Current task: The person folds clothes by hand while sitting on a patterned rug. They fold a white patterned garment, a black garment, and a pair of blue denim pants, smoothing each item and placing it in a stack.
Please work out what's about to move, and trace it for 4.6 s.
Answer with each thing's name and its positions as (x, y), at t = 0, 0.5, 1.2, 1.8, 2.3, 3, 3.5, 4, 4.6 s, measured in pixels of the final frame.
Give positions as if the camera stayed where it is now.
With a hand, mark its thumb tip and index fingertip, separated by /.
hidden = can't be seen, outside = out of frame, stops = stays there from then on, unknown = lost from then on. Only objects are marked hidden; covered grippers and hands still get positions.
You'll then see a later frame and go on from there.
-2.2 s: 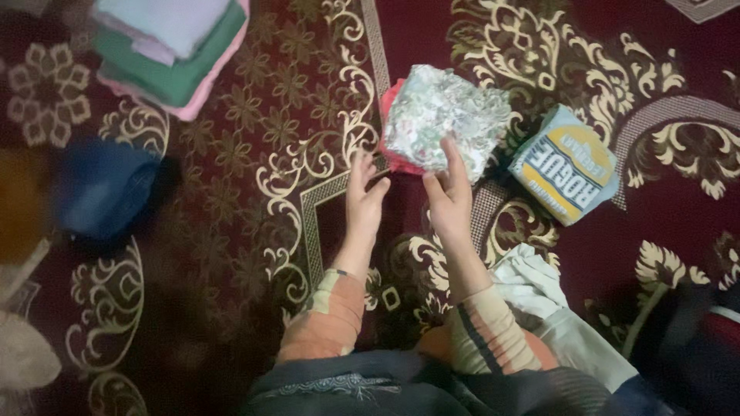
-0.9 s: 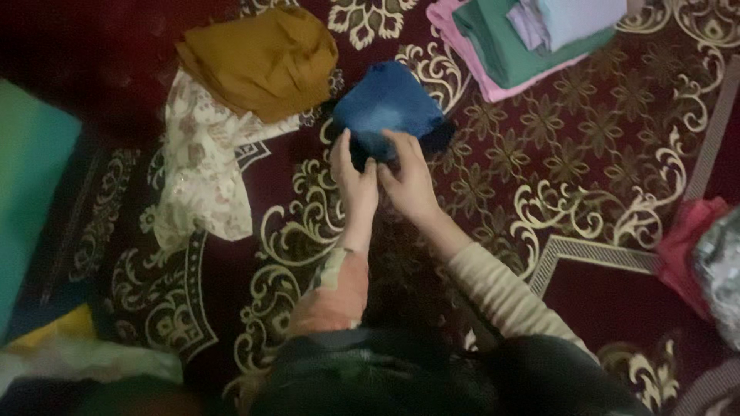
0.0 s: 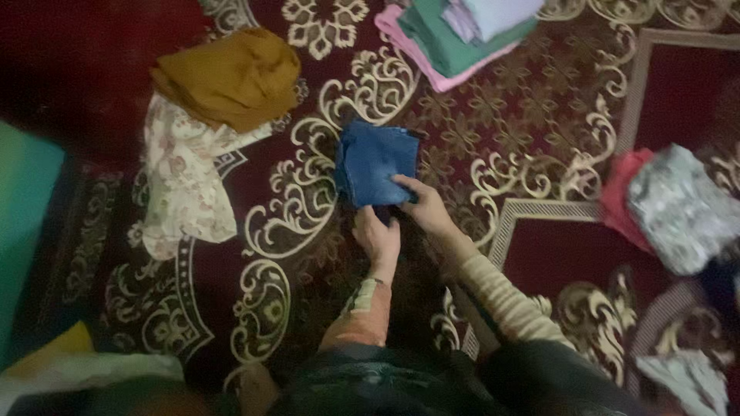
small black pants: (387, 213) (494, 252) (500, 257) (479, 254) (490, 258) (500, 260) (540, 292) (481, 258) (512, 239)
blue denim pants: (377, 164) (393, 238) stops
left hand: (391, 215)/(370, 203) (503, 267)/(489, 239) (424, 264)/(410, 245) (428, 256)/(426, 237) (441, 251)/(428, 223) (421, 241)/(418, 236) (490, 276)/(486, 247) (457, 224)/(453, 227) (426, 218)/(433, 199)
right hand: (402, 206)/(395, 178) (504, 255)/(497, 247) (588, 232)/(590, 220) (498, 241)/(496, 228) (501, 241)/(492, 228) (552, 232)/(554, 235) (578, 241)/(580, 237) (506, 277)/(495, 276) (517, 242)/(523, 221)

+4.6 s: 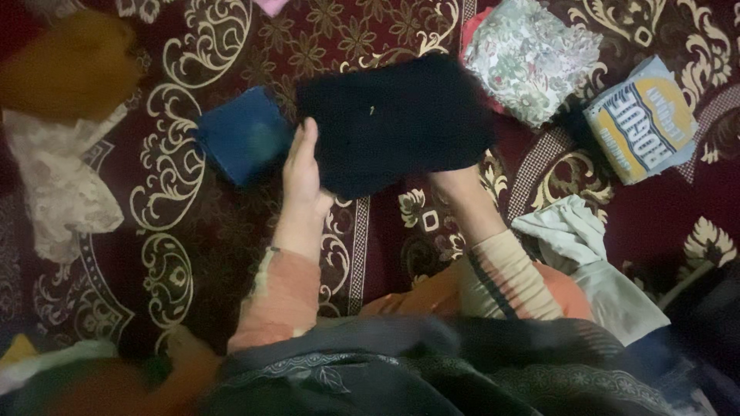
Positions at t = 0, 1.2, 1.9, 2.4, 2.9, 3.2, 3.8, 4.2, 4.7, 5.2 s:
small black pants: (393, 125) (380, 159) (381, 158) (374, 158) (376, 158) (377, 165) (381, 163) (383, 161) (384, 160) (388, 155)
left hand: (308, 119)/(323, 105) (311, 188)/(292, 185) (341, 191)/(323, 167) (379, 201)/(379, 193) (369, 195)/(370, 177) (321, 191)/(314, 182) (327, 198)/(300, 194) (320, 200)/(301, 197) (316, 225)/(331, 204) (312, 212)/(304, 193)
right hand: (420, 143)/(423, 119) (455, 167)/(464, 151) (459, 142)/(452, 136) (426, 165)/(397, 147) (419, 163)/(395, 145) (455, 151)/(444, 122) (469, 174)/(480, 165) (483, 146)/(491, 141) (493, 138)/(479, 129) (492, 145)/(492, 145)

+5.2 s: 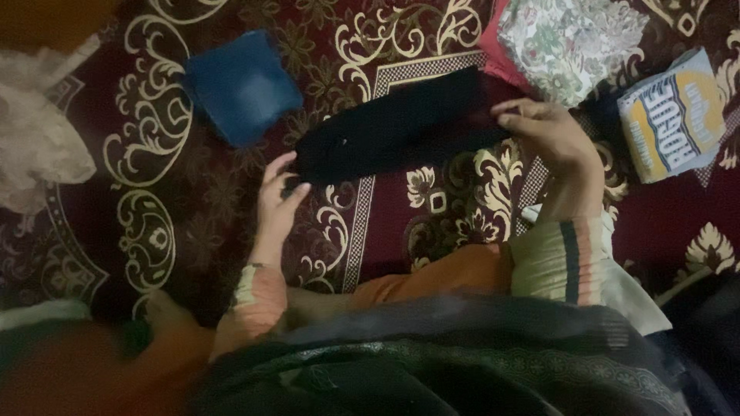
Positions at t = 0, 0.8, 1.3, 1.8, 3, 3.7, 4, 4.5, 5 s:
small black pants: (391, 129) (386, 124) (386, 130) (389, 127) (368, 123) (354, 142) (370, 133) (370, 145) (352, 117)
left hand: (308, 185)/(300, 165) (293, 151)/(283, 173) (298, 150)/(293, 138) (289, 139)/(276, 140) (301, 137)/(278, 124) (313, 112)/(325, 90) (326, 126)/(325, 95) (320, 106)/(306, 91) (303, 30)/(316, 10)
right hand: (501, 126)/(501, 126) (484, 94)/(485, 89) (480, 100)/(483, 93) (490, 81)/(484, 86) (383, 152)/(393, 155) (417, 149)/(416, 131) (425, 139)/(427, 123) (429, 127)/(424, 126) (401, 162)/(392, 155)

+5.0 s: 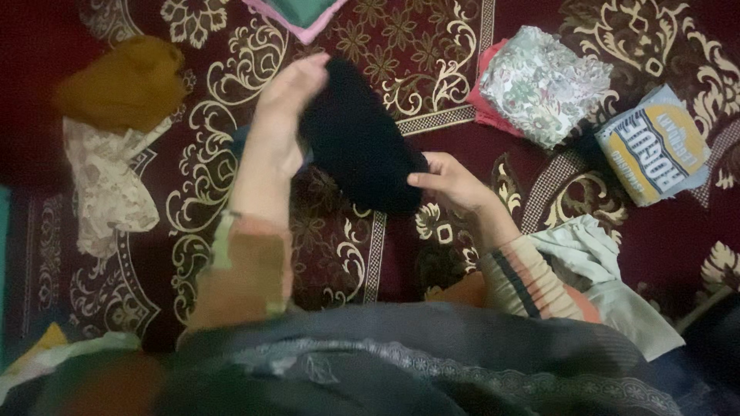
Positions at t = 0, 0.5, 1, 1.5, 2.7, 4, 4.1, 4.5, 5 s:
small black pants: (361, 141) (379, 175) (382, 175) (399, 121) (397, 169) (390, 165) (391, 154) (391, 149) (375, 174)
left hand: (318, 67)/(330, 54) (351, 163)/(361, 152) (356, 155)/(360, 152) (369, 126)/(371, 123) (376, 224)/(367, 199) (376, 206)/(360, 193) (375, 201)/(361, 187) (371, 180)/(366, 173) (308, 183)/(350, 171)
right hand: (408, 182)/(399, 177) (405, 146)/(406, 152) (418, 151)/(414, 152) (440, 130)/(438, 128) (408, 160)/(408, 157) (408, 168)/(409, 142) (388, 195)/(387, 165) (403, 181)/(389, 153) (396, 157)/(390, 157)

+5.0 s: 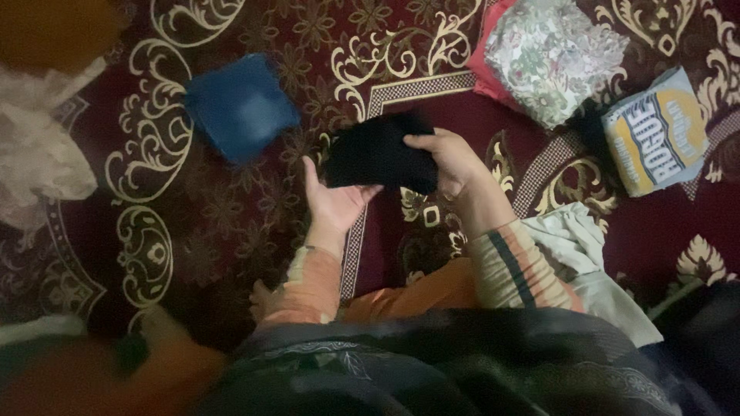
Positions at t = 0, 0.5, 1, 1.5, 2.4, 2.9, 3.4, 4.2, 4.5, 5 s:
small black pants: (382, 153) (464, 136) (600, 85) (494, 116) stops
blue denim pants: (240, 107) (240, 107) (240, 107) (240, 107) (240, 107) (238, 120) (312, 189) (331, 191) (347, 177) (352, 167)
left hand: (308, 154)/(353, 145) (411, 135)/(407, 116) (496, 84)/(495, 65) (477, 112)/(467, 91) (288, 162)/(289, 150) (262, 178)/(262, 167) (299, 191)/(306, 179) (281, 176)/(279, 164) (300, 192)/(280, 168) (318, 184)/(307, 158)
right hand: (407, 137)/(400, 135) (488, 131)/(480, 125) (606, 131)/(614, 111) (543, 123)/(571, 100) (324, 171)/(323, 145) (308, 142)/(288, 122) (380, 177)/(393, 161) (430, 185)/(427, 162) (450, 172)/(463, 148) (399, 202)/(394, 173)

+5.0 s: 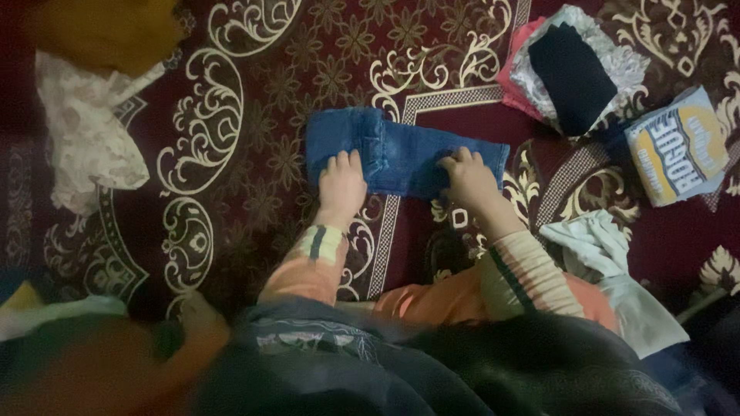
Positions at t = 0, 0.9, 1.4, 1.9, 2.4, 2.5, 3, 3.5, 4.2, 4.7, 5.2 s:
blue denim pants: (402, 158) (367, 151) (376, 170) (381, 175) (349, 160) (365, 155) stops
left hand: (364, 179)/(352, 153) (272, 173)/(273, 177) (283, 215)/(250, 205) (334, 214)/(333, 206) (324, 156)/(308, 119) (341, 167)/(336, 135) (364, 200)/(348, 180) (364, 191)/(348, 162) (362, 195)/(349, 167) (320, 183)/(294, 150) (318, 186)/(293, 153)
right hand: (447, 193)/(441, 164) (466, 167)/(459, 161) (478, 194)/(479, 177) (486, 169)/(485, 171) (477, 141)/(501, 98) (462, 161)/(474, 124) (407, 220)/(397, 183) (481, 170)/(510, 147) (393, 194)/(404, 162) (404, 198)/(416, 163) (357, 180)/(374, 142)

